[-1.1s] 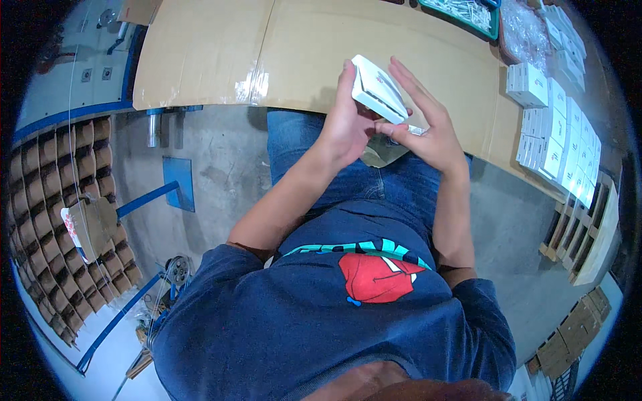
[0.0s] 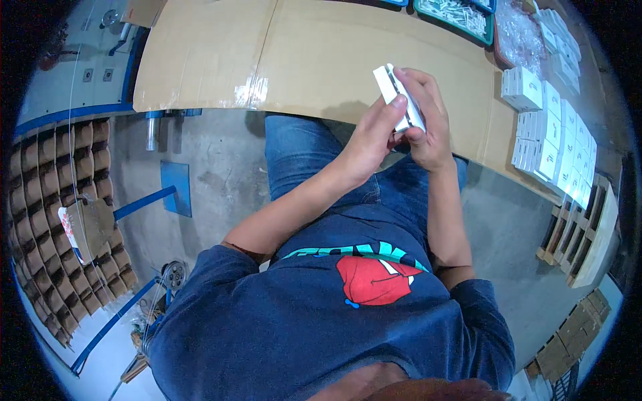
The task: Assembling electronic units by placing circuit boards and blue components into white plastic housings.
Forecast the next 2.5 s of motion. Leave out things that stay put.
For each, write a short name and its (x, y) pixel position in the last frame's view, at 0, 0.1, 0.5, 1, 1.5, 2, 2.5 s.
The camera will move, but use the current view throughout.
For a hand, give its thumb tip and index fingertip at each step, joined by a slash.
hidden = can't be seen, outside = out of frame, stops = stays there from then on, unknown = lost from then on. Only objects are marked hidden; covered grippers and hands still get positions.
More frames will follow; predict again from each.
white plastic housing: (400, 99) (402, 100) (405, 99) (390, 81) (378, 86) (384, 82) (392, 91)
left hand: (394, 94)/(415, 102) (400, 95)/(418, 101) (407, 102)/(413, 87) (395, 82)/(369, 54) (384, 84)/(375, 71) (391, 88)/(368, 63) (399, 96)/(384, 65)
right hand: (405, 135)/(396, 72) (416, 137)/(399, 71) (431, 134)/(404, 72) (401, 101)/(396, 63) (399, 88)/(384, 67) (394, 98)/(386, 67) (392, 118)/(395, 63)

